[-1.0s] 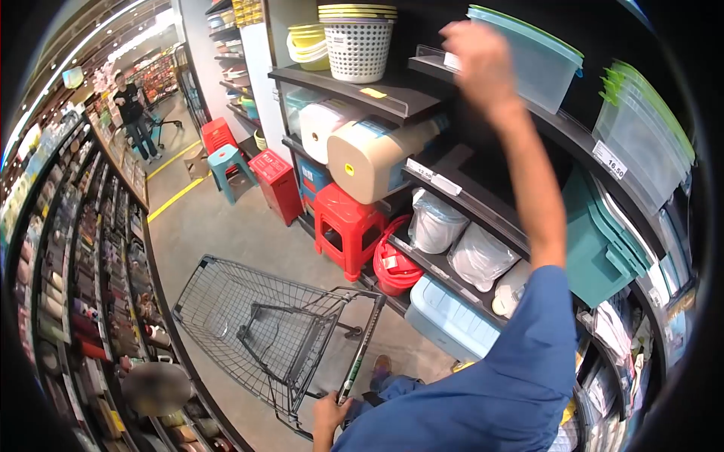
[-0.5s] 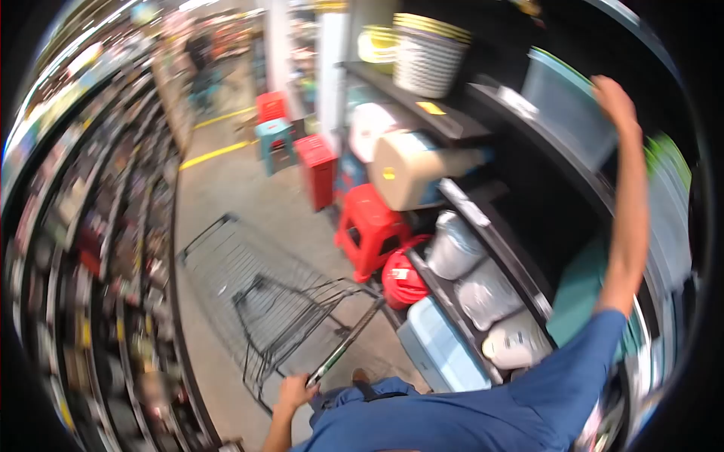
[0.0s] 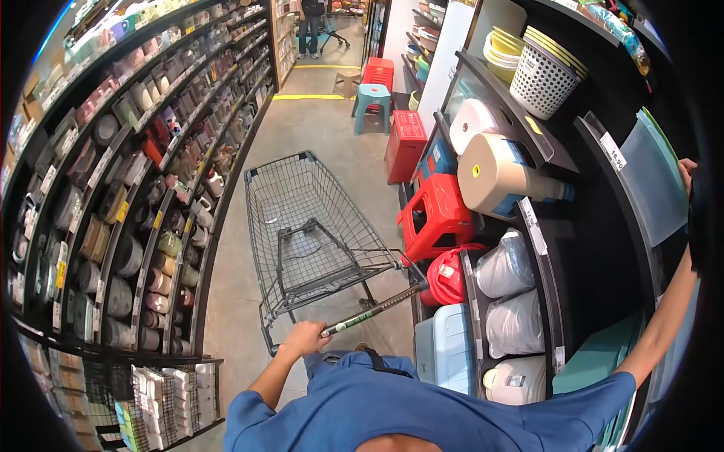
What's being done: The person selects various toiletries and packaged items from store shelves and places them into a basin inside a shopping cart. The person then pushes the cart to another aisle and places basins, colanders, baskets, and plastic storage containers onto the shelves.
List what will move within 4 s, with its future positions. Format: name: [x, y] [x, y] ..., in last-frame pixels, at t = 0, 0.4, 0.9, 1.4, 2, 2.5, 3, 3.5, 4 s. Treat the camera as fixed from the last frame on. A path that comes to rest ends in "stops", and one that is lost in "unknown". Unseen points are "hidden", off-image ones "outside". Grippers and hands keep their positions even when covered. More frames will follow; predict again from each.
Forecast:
green plastic container lid: [663, 138] [682, 148] hidden hidden hidden hidden hidden hidden hidden
metal wire shopping cart: [313, 243] [322, 249] [323, 247] [326, 242] [333, 249] [332, 250] [341, 262] [330, 251] [328, 251]

